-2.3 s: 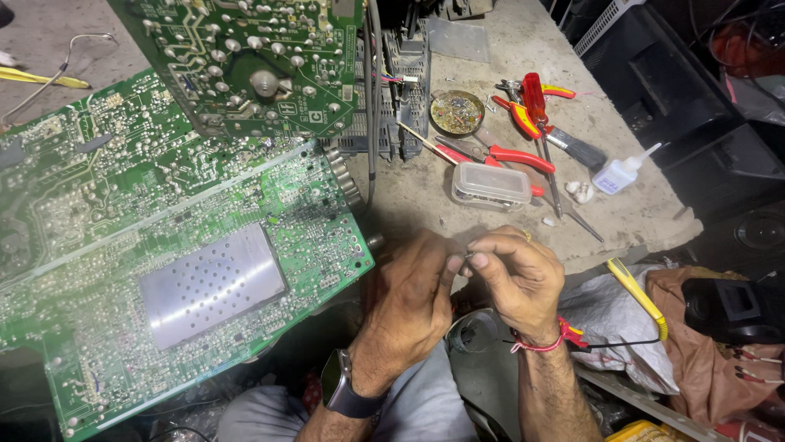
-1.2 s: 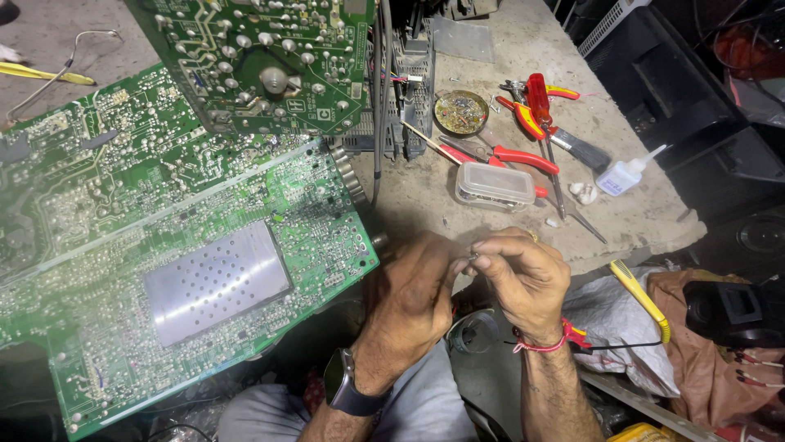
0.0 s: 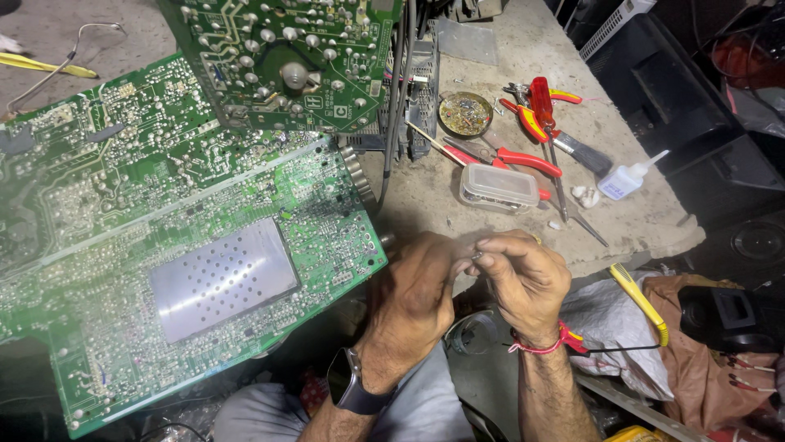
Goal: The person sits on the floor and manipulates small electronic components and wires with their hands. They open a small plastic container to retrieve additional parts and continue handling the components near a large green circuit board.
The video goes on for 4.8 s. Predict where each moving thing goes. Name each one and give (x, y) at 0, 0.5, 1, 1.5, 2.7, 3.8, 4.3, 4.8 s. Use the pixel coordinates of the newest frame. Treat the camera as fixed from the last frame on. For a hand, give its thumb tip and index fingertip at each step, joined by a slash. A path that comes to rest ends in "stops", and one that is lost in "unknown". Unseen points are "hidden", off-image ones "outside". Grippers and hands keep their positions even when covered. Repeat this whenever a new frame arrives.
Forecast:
small electronic component with thin wire leads: (476, 255) (475, 251) (471, 245) (458, 233) (472, 249) (468, 247) stops
left hand: (456, 266)/(462, 250) (457, 262)/(472, 243) (461, 250)/(468, 241) (448, 241)/(447, 238) (463, 261)/(461, 260) (461, 258)/(458, 253) stops
right hand: (482, 254)/(483, 245) (484, 252)/(482, 240) (480, 248)/(479, 239) (469, 243)/(470, 229) (618, 290)/(621, 275) (559, 251)/(549, 248) (491, 249)/(493, 240) (490, 248)/(493, 240)

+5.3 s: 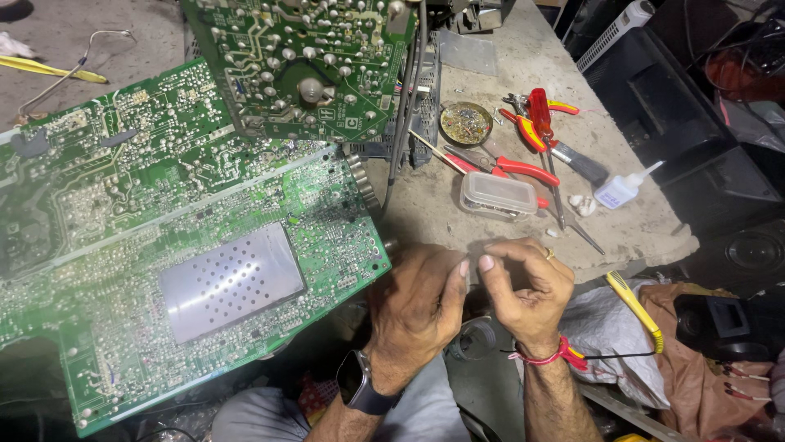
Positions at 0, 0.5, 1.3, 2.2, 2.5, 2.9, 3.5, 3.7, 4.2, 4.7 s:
right hand: (488, 256)/(492, 248) (488, 256)/(492, 247) (468, 246)/(461, 233) (464, 254)/(458, 243) (462, 252)/(463, 245) (474, 249)/(474, 246) (477, 253)/(474, 250) stops

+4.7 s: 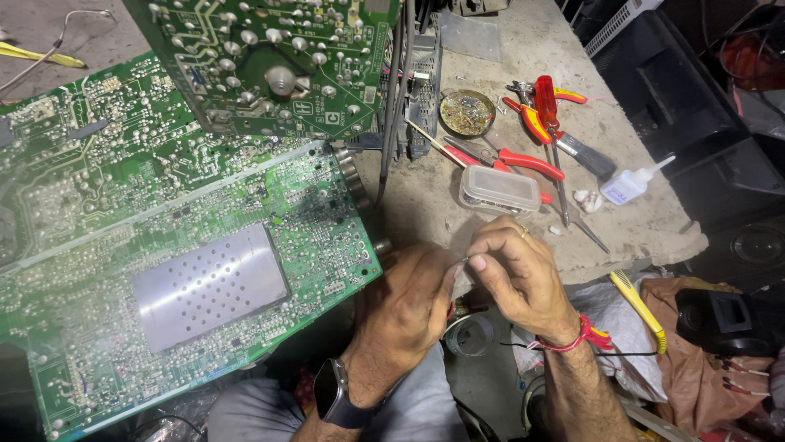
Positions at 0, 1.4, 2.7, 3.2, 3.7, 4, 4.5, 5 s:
small electronic component with thin wire leads: (466, 260) (479, 242) (491, 241) (482, 241) stops
left hand: (453, 275)/(456, 259) (462, 270)/(471, 241) (483, 243)/(474, 236) (470, 250)/(462, 250) (473, 250)/(462, 247) (468, 250)/(459, 248) (474, 251)/(462, 246) (466, 252)/(470, 237)
right hand: (475, 259)/(477, 252) (491, 241)/(485, 239) (513, 238)/(506, 235) (497, 241)/(492, 243) stops

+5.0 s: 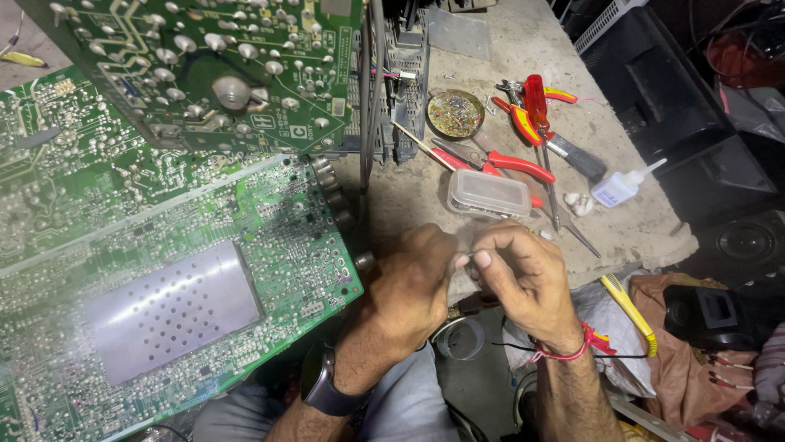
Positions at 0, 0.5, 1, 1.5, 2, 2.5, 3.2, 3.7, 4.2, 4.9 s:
small electronic component with thin wire leads: (470, 254) (471, 256) (470, 256) (472, 255) (472, 258) (463, 266) (484, 263) (491, 264) (492, 261) (490, 254)
left hand: (456, 263)/(460, 247) (458, 260)/(456, 256) (463, 262)/(460, 253) (465, 263)/(456, 258) (464, 269)/(458, 264) (466, 274)/(451, 273) (476, 265)/(478, 266) (480, 260)/(483, 273) (485, 268)/(481, 271) (481, 256)/(477, 266)
right hand: (483, 253)/(481, 254) (481, 255)/(480, 253) (478, 256)/(477, 254) (485, 255)/(478, 252) (483, 258)/(478, 256) (478, 267)/(473, 261) (494, 266)/(492, 257) (504, 264)/(503, 257) (504, 260)/(503, 256) (501, 252)/(502, 246)

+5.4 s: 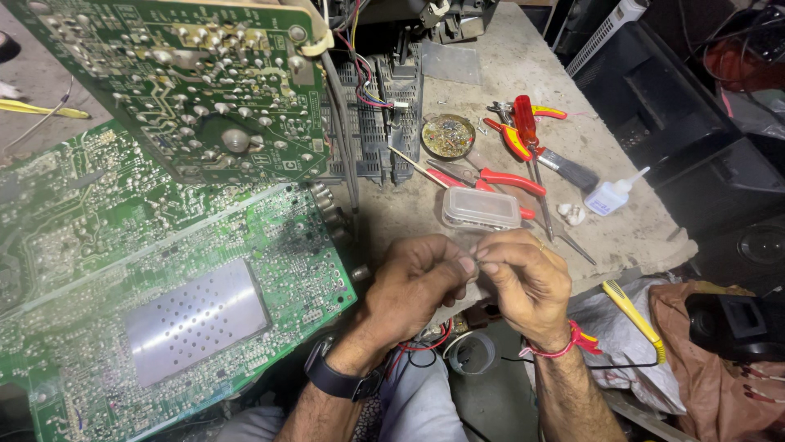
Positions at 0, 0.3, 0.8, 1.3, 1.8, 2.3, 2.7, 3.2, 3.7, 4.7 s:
left hand: (469, 265)/(470, 277) (468, 265)/(468, 276) (473, 265)/(469, 274) (468, 262)/(467, 274) (469, 264)/(469, 275) (466, 265)/(467, 275) (464, 264)/(464, 275) (469, 264)/(463, 271) (466, 270)/(462, 275) (462, 275)/(452, 271)

